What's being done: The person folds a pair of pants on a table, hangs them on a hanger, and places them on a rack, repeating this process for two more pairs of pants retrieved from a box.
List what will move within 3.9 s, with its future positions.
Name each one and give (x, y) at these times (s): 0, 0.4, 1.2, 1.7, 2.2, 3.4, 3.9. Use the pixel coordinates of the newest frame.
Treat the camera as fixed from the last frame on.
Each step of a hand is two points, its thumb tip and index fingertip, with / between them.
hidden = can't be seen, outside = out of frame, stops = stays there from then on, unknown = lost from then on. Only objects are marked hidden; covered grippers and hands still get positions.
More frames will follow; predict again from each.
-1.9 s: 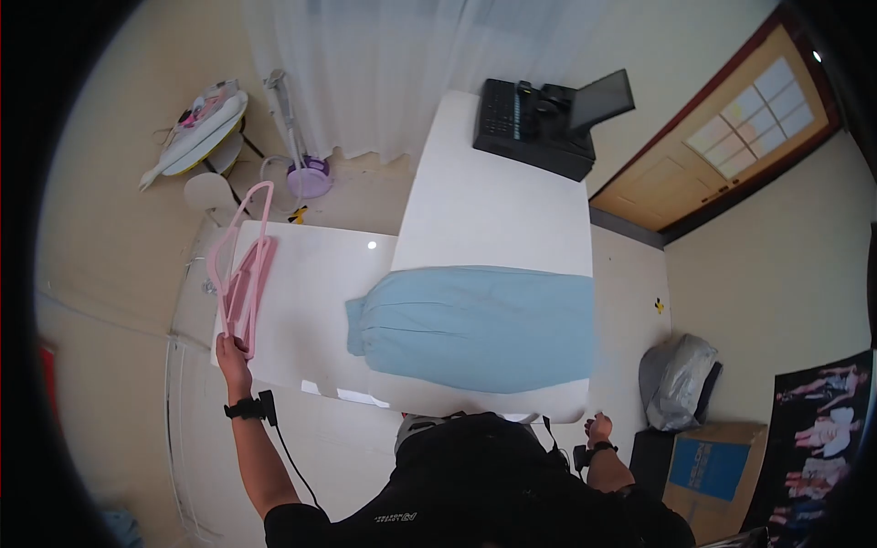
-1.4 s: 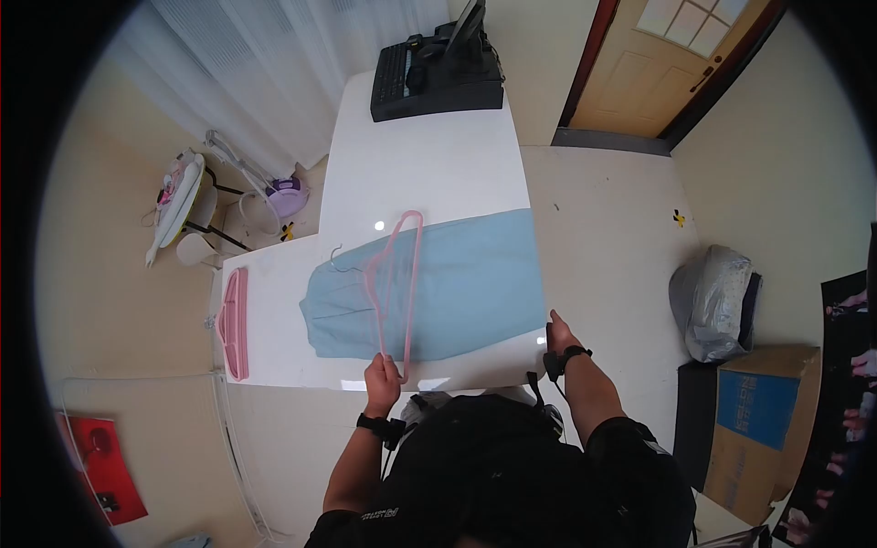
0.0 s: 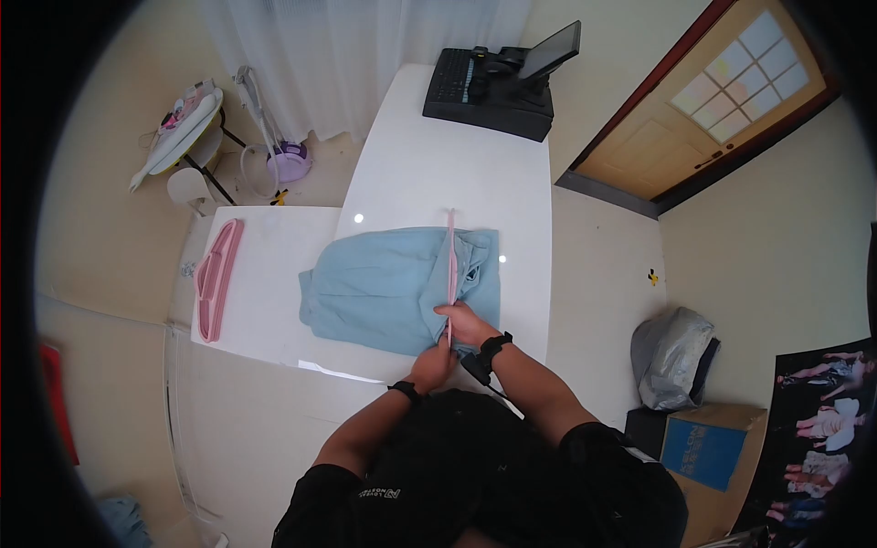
pink plastic hanger: (451, 277) (460, 281) (481, 280) (479, 279) (475, 281) (469, 280) (418, 274)
light blue pants: (401, 288) (398, 286) (407, 292) (397, 293) (405, 292) (396, 293) (365, 286)
left hand: (456, 354)/(446, 344) (449, 323)/(445, 297) (365, 279)/(369, 272) (304, 313)/(290, 308) (311, 287)/(306, 274) (296, 327)/(289, 324) (298, 376)/(295, 375)
right hand: (439, 305)/(435, 307) (448, 296)/(438, 301) (480, 286)/(478, 290) (476, 291)/(475, 295) (474, 293)/(475, 300) (465, 291)/(462, 293) (414, 295)/(405, 274)

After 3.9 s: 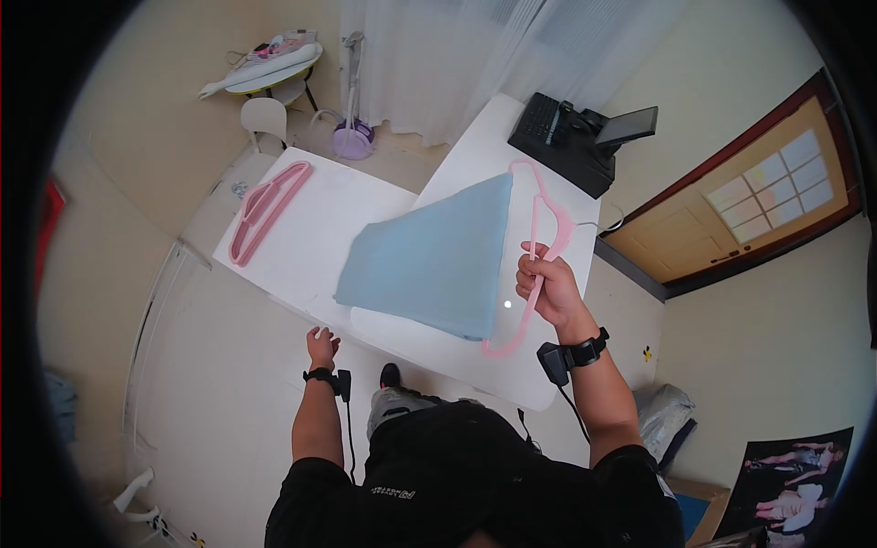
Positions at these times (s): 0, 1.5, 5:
pink plastic hanger: (537, 247) (182, 538) hidden
light blue pants: (432, 263) outside hidden
left hand: (326, 328)/(320, 327) outside/(181, 547) unknown
right hand: (530, 261)/(523, 245) (201, 537)/(199, 536) unknown

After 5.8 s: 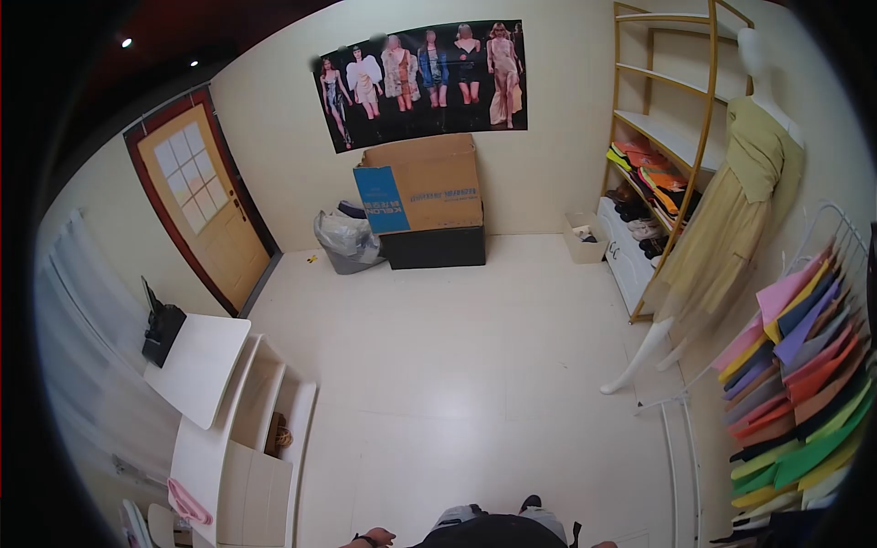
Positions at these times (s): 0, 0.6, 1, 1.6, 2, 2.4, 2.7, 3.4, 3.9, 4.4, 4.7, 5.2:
light blue pants: hidden hidden hidden (413, 170) (413, 170) (413, 170) (410, 174) (404, 161) (370, 160) (369, 168) (351, 185) (307, 208)
left hand: (399, 533)/(397, 533) (432, 470)/(432, 470) (399, 333)/(400, 335) (404, 296)/(404, 303) (399, 280)/(401, 285) (376, 222)/(377, 224) (387, 259)/(386, 264) (385, 212)/(386, 217) (367, 162)/(367, 164) (357, 170)/(356, 171) (350, 214)/(347, 214) (302, 203)/(296, 215)
right hand: (591, 541)/(595, 540) (587, 386)/(589, 390) (561, 331)/(562, 335) (495, 221)/(496, 224) (466, 195)/(467, 196) (430, 140)/(430, 141) (426, 171)/(427, 174) (394, 160)/(396, 161) (398, 148)/(398, 152) (380, 157)/(374, 163) (347, 166)/(343, 169) (328, 198)/(322, 209)

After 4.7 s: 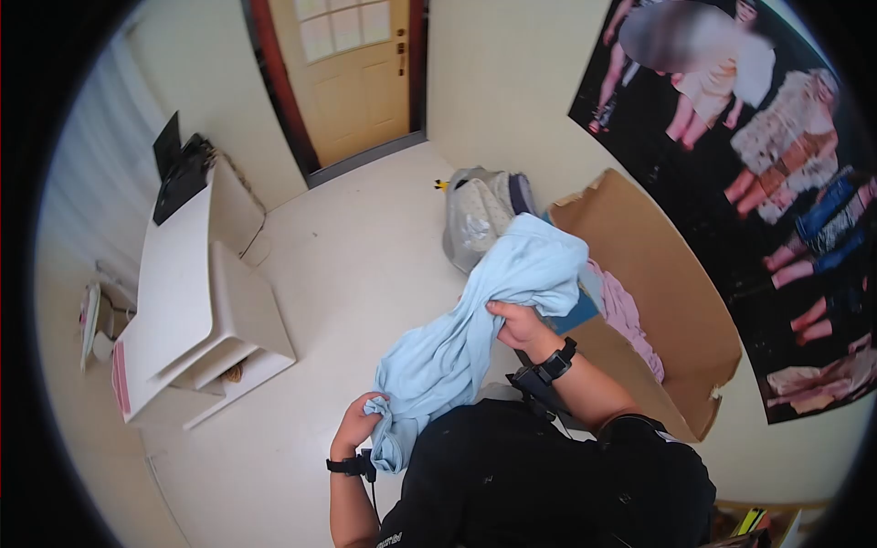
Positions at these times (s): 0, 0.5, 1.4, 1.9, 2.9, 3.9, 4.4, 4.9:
light blue pants: (459, 340) (290, 354) (186, 283) (167, 318) (189, 297) (193, 301) stops
left hand: (383, 416)/(387, 399) (254, 381)/(256, 355) (160, 292)/(136, 281) (152, 325)/(145, 309) (173, 285)/(180, 277) (159, 284)/(162, 277) (156, 284)/(156, 280) (156, 295)/(151, 292)
right hand: (487, 303)/(471, 292) (333, 398)/(316, 388) (169, 247)/(156, 236) (141, 281)/(130, 285) (166, 253)/(156, 250) (180, 267)/(169, 265) (190, 306)/(179, 264) (179, 267)/(174, 251)

